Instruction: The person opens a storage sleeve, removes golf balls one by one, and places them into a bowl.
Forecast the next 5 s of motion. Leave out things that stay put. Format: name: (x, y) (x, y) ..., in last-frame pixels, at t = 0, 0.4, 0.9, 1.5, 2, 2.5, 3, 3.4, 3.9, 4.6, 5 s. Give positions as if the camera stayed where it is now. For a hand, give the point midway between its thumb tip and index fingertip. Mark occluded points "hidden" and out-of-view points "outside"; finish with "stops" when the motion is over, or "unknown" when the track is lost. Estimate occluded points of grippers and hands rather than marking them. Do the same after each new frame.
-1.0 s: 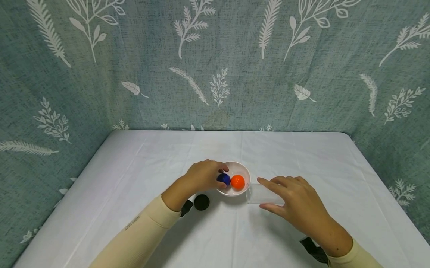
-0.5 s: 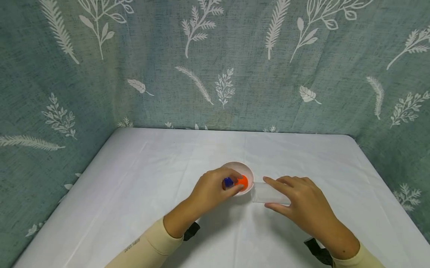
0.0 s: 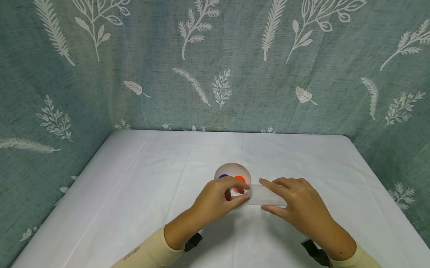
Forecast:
orange golf ball: hidden hidden hidden hidden (280, 201) (261, 199) (260, 200) (255, 199) (253, 198) (249, 198) (246, 197)

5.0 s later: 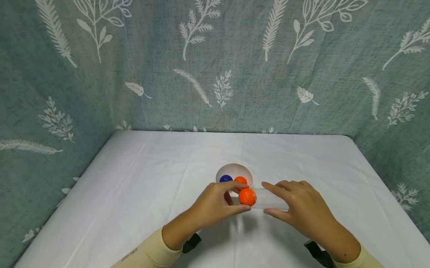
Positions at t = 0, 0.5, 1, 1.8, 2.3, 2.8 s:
clear plastic tube sleeve: (278, 199) (280, 197) (280, 195) (281, 195) (280, 193) (279, 175)
orange golf ball: (247, 197) (238, 186) stops
left hand: (243, 198) (234, 188) (231, 188) (232, 191) (231, 191) (227, 188)
right hand: (257, 199) (260, 195) (260, 193) (260, 193) (261, 191) (267, 168)

